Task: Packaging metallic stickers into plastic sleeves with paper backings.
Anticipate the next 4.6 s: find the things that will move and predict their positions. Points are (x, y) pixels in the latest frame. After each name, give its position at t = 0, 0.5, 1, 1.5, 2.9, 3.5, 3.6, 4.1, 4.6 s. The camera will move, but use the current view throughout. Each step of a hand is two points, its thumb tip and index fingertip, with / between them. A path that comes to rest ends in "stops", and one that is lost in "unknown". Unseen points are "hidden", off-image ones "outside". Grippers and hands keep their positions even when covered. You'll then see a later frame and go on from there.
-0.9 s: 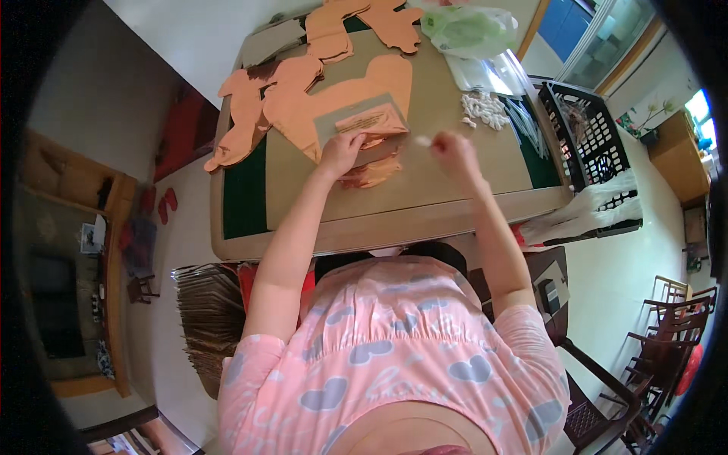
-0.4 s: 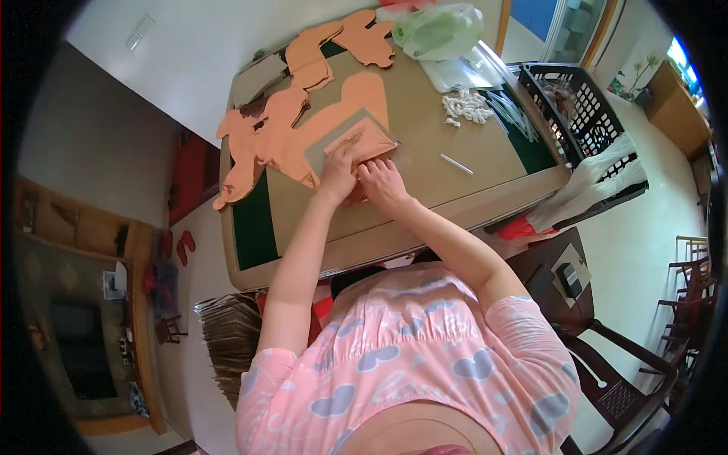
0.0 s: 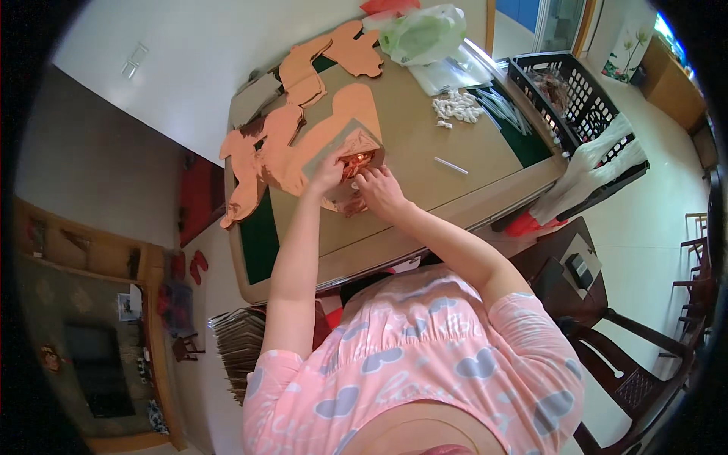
thin white plastic straw: (450, 165) (450, 165) (450, 165) (450, 165) (450, 165) (450, 165) (460, 167) (457, 172) (402, 196)
small white ribbon bundle: (355, 185) (353, 178) (352, 172) (351, 165) hidden hidden hidden hidden hidden
left hand: (342, 160)/(353, 148) (341, 164)/(353, 151) (347, 165)/(361, 152) (343, 161)/(355, 148) (359, 170)/(365, 158) (388, 191)/(368, 161) (384, 188)/(368, 160) (352, 208)/(346, 195) (359, 209)/(348, 195)
right hand: (367, 188)/(364, 177) (362, 190)/(357, 181) (362, 198)/(361, 190) (361, 184)/(361, 172) (373, 188)/(366, 175) (473, 172)/(470, 166) (488, 173)/(489, 170) (472, 162)/(473, 160) (421, 202)/(422, 199)

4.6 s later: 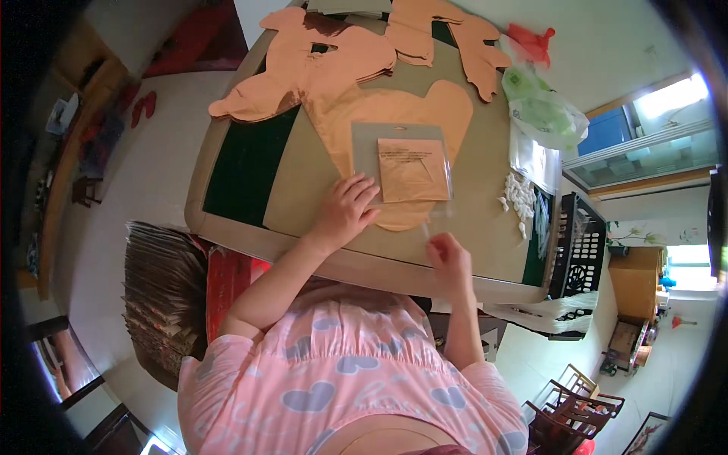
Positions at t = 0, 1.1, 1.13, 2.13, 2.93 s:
thin white plastic straw: (428, 234) (383, 201) (384, 201) (375, 212) (370, 205)
right hand: (434, 247)/(436, 244) (389, 216)/(394, 216) (388, 215)/(394, 215) (385, 234)/(384, 226) (380, 224)/(384, 218)

